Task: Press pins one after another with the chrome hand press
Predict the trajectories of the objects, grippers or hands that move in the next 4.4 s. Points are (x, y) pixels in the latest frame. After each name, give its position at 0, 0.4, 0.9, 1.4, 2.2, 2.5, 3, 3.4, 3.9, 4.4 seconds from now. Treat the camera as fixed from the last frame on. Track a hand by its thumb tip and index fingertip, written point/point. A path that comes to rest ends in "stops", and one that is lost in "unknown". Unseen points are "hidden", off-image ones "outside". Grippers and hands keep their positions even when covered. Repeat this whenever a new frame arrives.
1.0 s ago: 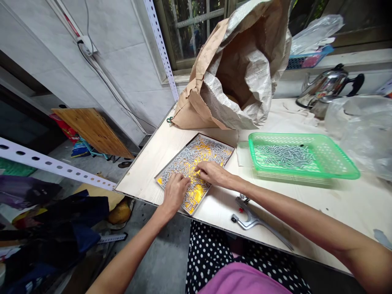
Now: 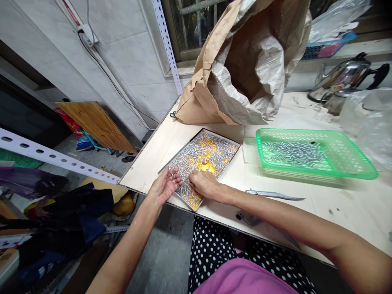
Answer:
left hand: (170, 166)/(177, 169) (178, 165)/(186, 161) (180, 158)/(194, 146) (183, 163)/(197, 152) (205, 166)/(202, 166) (202, 165)/(201, 170) (194, 163)/(197, 169) (187, 159)/(193, 164) (175, 163)/(192, 157) (198, 170)/(197, 173)
right hand: (193, 183)/(192, 183) (180, 170)/(180, 168) (177, 152)/(183, 145) unknown

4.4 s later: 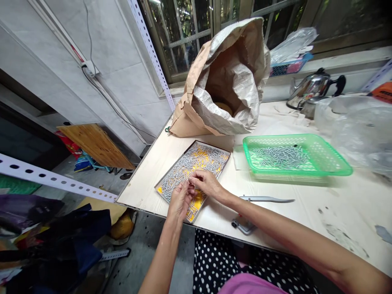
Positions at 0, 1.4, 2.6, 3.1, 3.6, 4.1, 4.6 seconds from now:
left hand: (191, 181)/(192, 183) (199, 184)/(196, 188) (193, 176)/(193, 178) (195, 183)/(193, 188) (187, 181)/(190, 189) (164, 185)/(163, 188) (176, 183)/(178, 186)
right hand: (189, 179)/(190, 184) (194, 181)/(193, 181) (193, 171)/(192, 173) (190, 180)/(193, 184) (189, 180)/(188, 180) (186, 175)/(190, 177) (173, 178)/(177, 182)

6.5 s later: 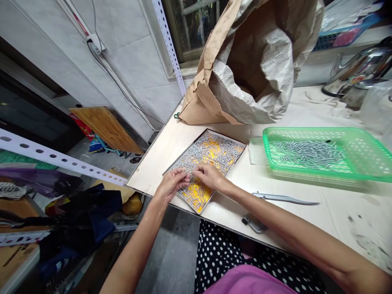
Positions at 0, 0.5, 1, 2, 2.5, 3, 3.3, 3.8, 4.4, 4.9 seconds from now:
left hand: (190, 172)/(187, 172) (195, 176)/(195, 171) (197, 175)/(193, 168) (191, 174)/(193, 172) (188, 171)/(187, 166) (186, 189)/(185, 190) (184, 183)/(184, 186) (177, 176)/(179, 177) (187, 174)/(190, 173) (195, 175)/(190, 169)
right hand: (193, 173)/(194, 178) (191, 174)/(196, 179) (197, 166)/(196, 173) (189, 171)/(193, 175) (187, 168)/(187, 174) (195, 160)/(199, 167) (195, 162)/(198, 168) (195, 165)/(198, 171) (189, 173)/(193, 175) (195, 169)/(195, 176)

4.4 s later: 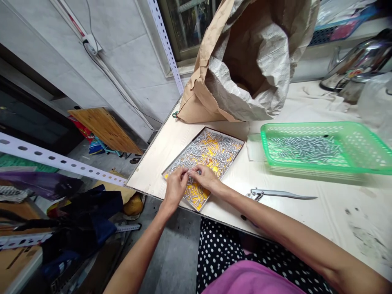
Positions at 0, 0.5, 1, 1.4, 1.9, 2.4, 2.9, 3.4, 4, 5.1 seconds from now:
left hand: (185, 173)/(188, 172) (192, 173)/(188, 168) (195, 167)/(194, 160) (205, 169)/(207, 168) (212, 161)/(213, 163) (208, 154)/(204, 160) (201, 156)/(199, 162) (216, 166)/(218, 167) (211, 156)/(208, 157) (204, 171)/(205, 172)
right hand: (187, 171)/(191, 174) (193, 168)/(193, 174) (212, 163)/(208, 161) (215, 139)/(216, 140) (218, 139)/(220, 140) (203, 157)/(208, 165) (207, 151)/(211, 153) (217, 151)/(221, 151) (207, 153)/(211, 157) (209, 151)/(212, 156)

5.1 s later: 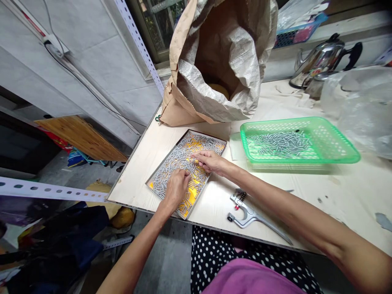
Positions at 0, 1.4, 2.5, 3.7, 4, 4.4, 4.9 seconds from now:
left hand: (189, 176)/(190, 177) (183, 171)/(185, 171) (160, 170)/(163, 166) (172, 175)/(175, 170) (178, 175)/(183, 172) (170, 174)/(172, 172) (165, 190)/(170, 193)
right hand: (192, 156)/(195, 161) (193, 154)/(197, 158) (173, 195)/(166, 190) (182, 158)/(178, 165) (178, 159)/(172, 170) (175, 170)/(170, 172) (194, 186)/(188, 184)

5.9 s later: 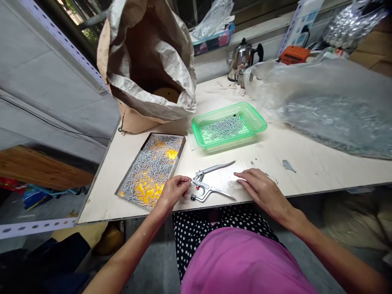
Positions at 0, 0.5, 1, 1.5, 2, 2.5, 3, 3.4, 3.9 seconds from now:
small silver pin: (190, 180) (198, 188) (198, 192) (198, 196) (199, 197) (197, 198) (197, 198) hidden hidden
left hand: (192, 182)/(192, 182) (197, 187)/(196, 191) (198, 192)/(195, 197) (202, 197)/(195, 204) (204, 198)/(193, 204) (201, 198)/(196, 203) (198, 197)/(193, 205) (219, 192)/(221, 178) (219, 183)/(217, 176)
right hand: (242, 181)/(233, 176) (234, 166)/(229, 158) (231, 195)/(228, 185) (227, 197)/(226, 199) (228, 198)/(219, 163) (225, 194)/(214, 169) (226, 193)/(226, 181) (226, 191)/(225, 181) (222, 182)/(222, 175)

